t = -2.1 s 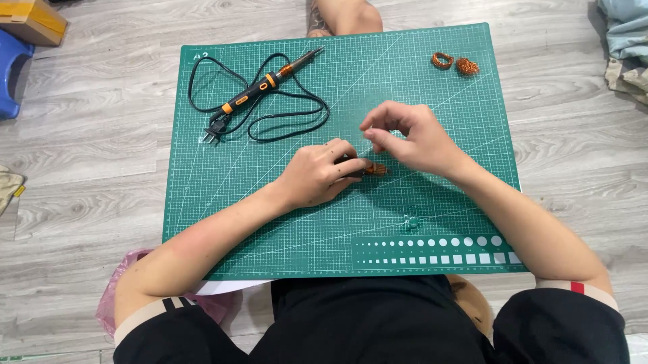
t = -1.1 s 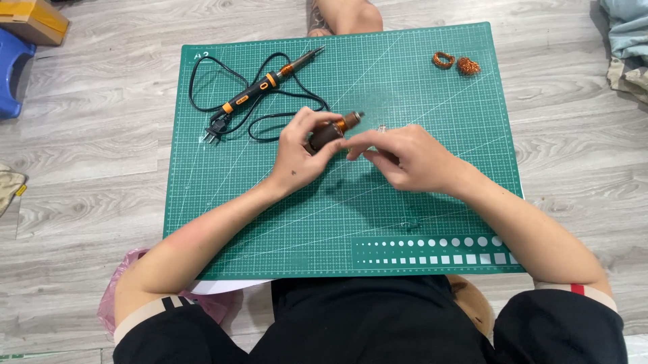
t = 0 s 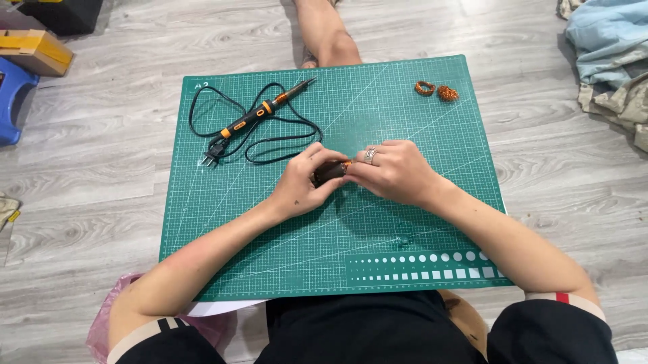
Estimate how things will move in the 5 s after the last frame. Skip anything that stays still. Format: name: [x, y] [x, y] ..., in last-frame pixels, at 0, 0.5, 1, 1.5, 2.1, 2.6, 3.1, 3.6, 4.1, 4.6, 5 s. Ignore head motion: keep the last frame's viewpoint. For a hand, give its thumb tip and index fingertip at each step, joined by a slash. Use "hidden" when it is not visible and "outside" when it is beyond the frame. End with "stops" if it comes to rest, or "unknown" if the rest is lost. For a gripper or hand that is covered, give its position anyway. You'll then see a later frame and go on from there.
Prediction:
motor armature with copper windings: [334, 170] [330, 161] [344, 183] [331, 159] [328, 158] [345, 188] [334, 172] [331, 162] [346, 188] [338, 173] [330, 158]
small copper wire bundle: hidden [381, 156] hidden hidden hidden hidden hidden hidden hidden [374, 171] [375, 170]
left hand: [346, 178]/[347, 160] [339, 169]/[338, 147] [347, 192]/[340, 160] [340, 165]/[338, 146] [339, 162]/[333, 143] [345, 197]/[352, 169] [341, 178]/[342, 160] [340, 168]/[338, 148] [347, 193]/[352, 179] [343, 179]/[346, 160] [340, 165]/[336, 147]
right hand: [344, 170]/[351, 169] [358, 161]/[357, 169] [348, 169]/[364, 171] [350, 167]/[356, 170] [368, 164]/[360, 170] [356, 157]/[362, 157] [347, 170]/[356, 172] [358, 157]/[362, 163] [357, 166]/[358, 166] [353, 168]/[358, 167] [357, 169]/[355, 172]

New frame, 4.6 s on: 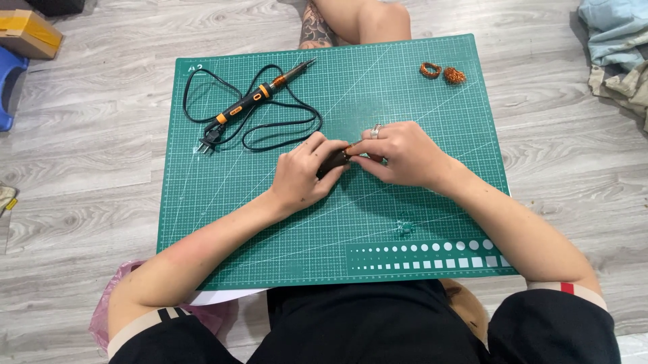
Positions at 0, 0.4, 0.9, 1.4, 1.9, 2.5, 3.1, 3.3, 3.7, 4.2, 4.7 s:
motor armature with copper windings: [337, 159] [328, 143] [345, 171] [332, 148] [348, 174] [331, 150] [349, 177] [342, 164] [332, 145] [330, 143] [328, 140]
small copper wire bundle: [376, 157] [377, 155] [380, 155] [383, 155] hidden hidden [379, 147] [375, 158] [376, 164] [347, 165] [359, 171]
left hand: [343, 165]/[346, 145] [339, 150]/[335, 131] [347, 174]/[353, 160] [340, 154]/[339, 133] [351, 181]/[357, 166] [341, 153]/[340, 136] [350, 183]/[354, 171] [346, 169]/[349, 148] [342, 150]/[341, 130] [341, 146]/[339, 127] [338, 144]/[335, 124]
right hand: [353, 154]/[358, 153] [358, 155]/[356, 158] [360, 146]/[359, 144] [360, 154]/[355, 155] [366, 145]/[366, 144] [356, 158]/[353, 161] [364, 153]/[371, 153] [360, 161]/[367, 163] [355, 165]/[362, 165] [345, 159]/[347, 139] [347, 157]/[342, 152]

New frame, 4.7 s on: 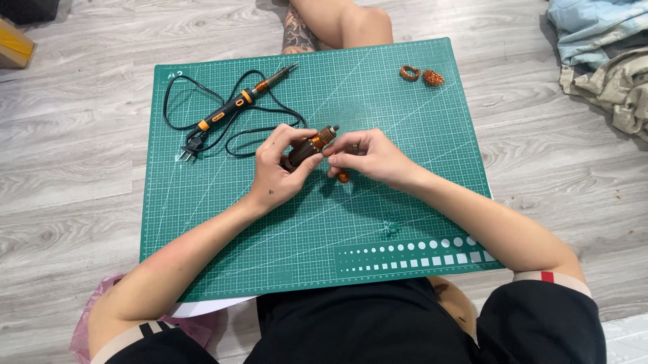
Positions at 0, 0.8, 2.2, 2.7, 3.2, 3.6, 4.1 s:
motor armature with copper windings: [311, 147] [305, 140] [317, 156] [321, 161] [321, 161] [323, 162] [325, 166]
small copper wire bundle: [342, 176] hidden [349, 159] [359, 146] [353, 138] [353, 139] hidden
left hand: [321, 150]/[317, 131] [312, 144]/[308, 124] [327, 160]/[327, 142] [327, 169]/[331, 150] [326, 165]/[331, 148] [329, 167]/[332, 151] [330, 172]/[333, 156]
right hand: [330, 163]/[325, 158] [342, 153]/[333, 156] [339, 153]/[342, 158] [343, 139]/[338, 140] [340, 141]/[340, 135] [341, 141]/[342, 131] [347, 131]/[343, 141]

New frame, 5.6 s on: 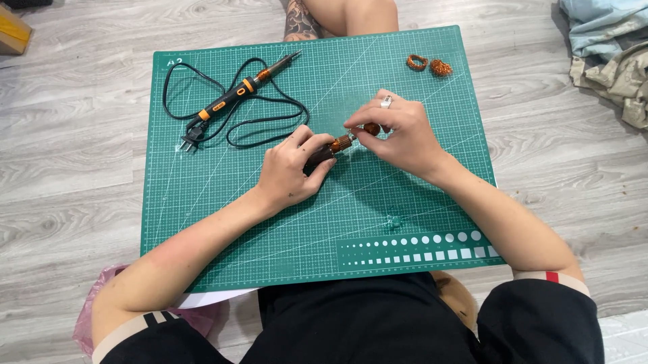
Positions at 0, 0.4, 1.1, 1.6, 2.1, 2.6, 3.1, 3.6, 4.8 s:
small copper wire bundle: [372, 128] [374, 129] [369, 130] [378, 123] [370, 129] [363, 134] [356, 140] [358, 141] hidden
right hand: [355, 124]/[346, 128] [363, 117]/[349, 126] [361, 116]/[349, 119] [357, 121]/[353, 119] [358, 129]/[353, 121] [347, 145]/[347, 128] [342, 139]/[340, 136] [346, 127]/[341, 134] [378, 92]/[359, 75]

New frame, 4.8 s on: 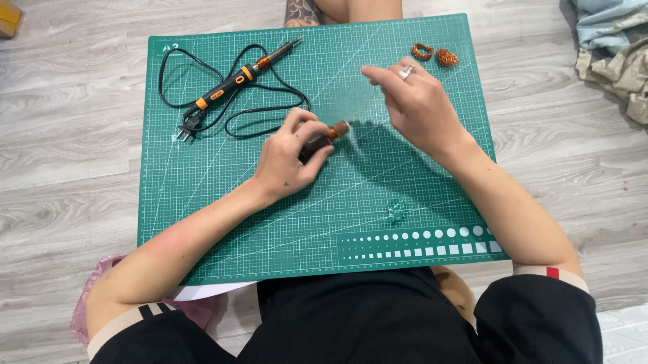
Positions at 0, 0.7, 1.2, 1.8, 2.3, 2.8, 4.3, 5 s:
motor armature with copper windings: [323, 141] [296, 111] [297, 109] [311, 121] [311, 121] [309, 121] [340, 165] [321, 138]
left hand: [327, 148]/[326, 132] [300, 119]/[301, 107] [301, 118]/[299, 104] [318, 129]/[320, 123] [316, 128]/[320, 119] [317, 126]/[317, 106] [342, 175]/[352, 154] [329, 144]/[329, 123]
right hand: [384, 85]/[366, 67] [438, 58]/[415, 45] [401, 81]/[396, 60] [351, 129]/[344, 117] [352, 137]/[342, 128] [367, 141]/[346, 140] [353, 122]/[358, 123] [352, 136]/[353, 138]

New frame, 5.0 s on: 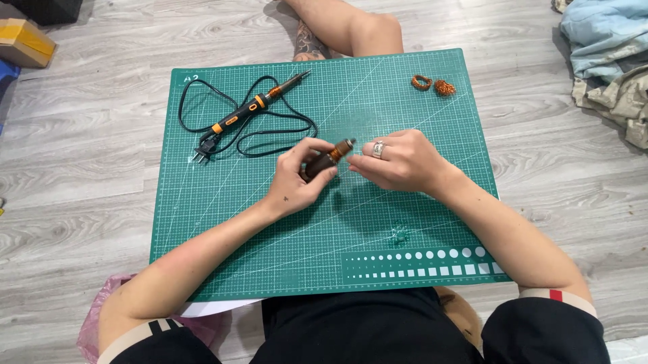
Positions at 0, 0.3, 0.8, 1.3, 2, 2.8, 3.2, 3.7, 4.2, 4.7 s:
motor armature with copper windings: [326, 161] [331, 164] [343, 188] [344, 190] [326, 154] [315, 148] [316, 148] [307, 146] stops
small copper wire bundle: hidden hidden hidden hidden hidden [370, 157] [361, 159] [352, 157] stops
left hand: [333, 166]/[334, 147] [337, 172]/[338, 150] [345, 202]/[348, 169] [346, 202]/[350, 176] [335, 163]/[331, 141] [328, 154]/[324, 136] [316, 142]/[328, 144] [323, 147]/[323, 146] stops
right hand: [355, 159]/[355, 160] [362, 148]/[360, 156] [349, 166]/[367, 164] [349, 170]/[366, 170] [352, 157]/[346, 162] [354, 158]/[344, 154] [349, 158]/[348, 158] [345, 163]/[343, 145] [340, 164]/[350, 148] [337, 160]/[345, 147]

